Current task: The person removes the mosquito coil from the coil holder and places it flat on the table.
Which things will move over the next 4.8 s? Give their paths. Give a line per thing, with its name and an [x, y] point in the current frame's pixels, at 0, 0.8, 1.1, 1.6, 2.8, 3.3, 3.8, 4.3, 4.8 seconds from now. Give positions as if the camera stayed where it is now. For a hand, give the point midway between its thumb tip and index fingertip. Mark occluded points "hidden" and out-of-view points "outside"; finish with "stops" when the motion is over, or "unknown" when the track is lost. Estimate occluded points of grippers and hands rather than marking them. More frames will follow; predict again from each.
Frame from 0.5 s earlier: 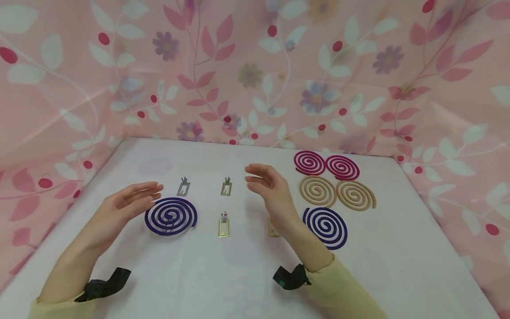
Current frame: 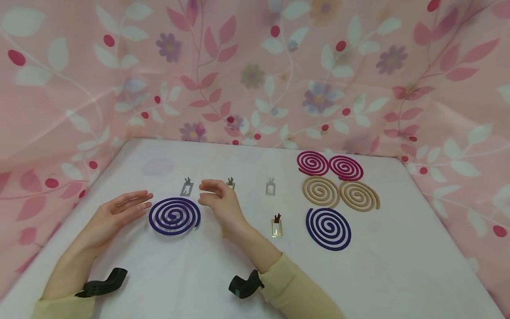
purple spiral mosquito coil: [175, 215] [174, 215] [175, 215] [174, 216] [177, 205] [223, 199] [255, 204] [300, 200] [348, 199]
left hand: [143, 201] [151, 205] [151, 207] [151, 208] [154, 199] [199, 192] [231, 196] [278, 192] [328, 191]
right hand: [198, 189] [193, 210] [192, 212] [191, 214] [197, 204] [243, 192] [276, 198] [319, 192] [367, 193]

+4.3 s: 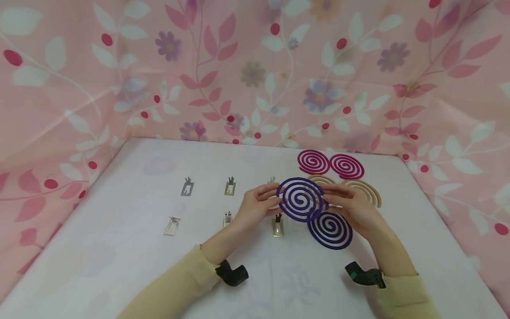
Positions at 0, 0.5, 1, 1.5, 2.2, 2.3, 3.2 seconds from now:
purple spiral mosquito coil: [301, 199] [349, 199] [373, 206] [372, 214] [376, 224] [376, 226] [377, 230]
left hand: [279, 191] [329, 190] [353, 199] [352, 208] [356, 219] [356, 219] [355, 223]
right hand: [321, 191] [368, 192] [393, 202] [390, 208] [392, 219] stops

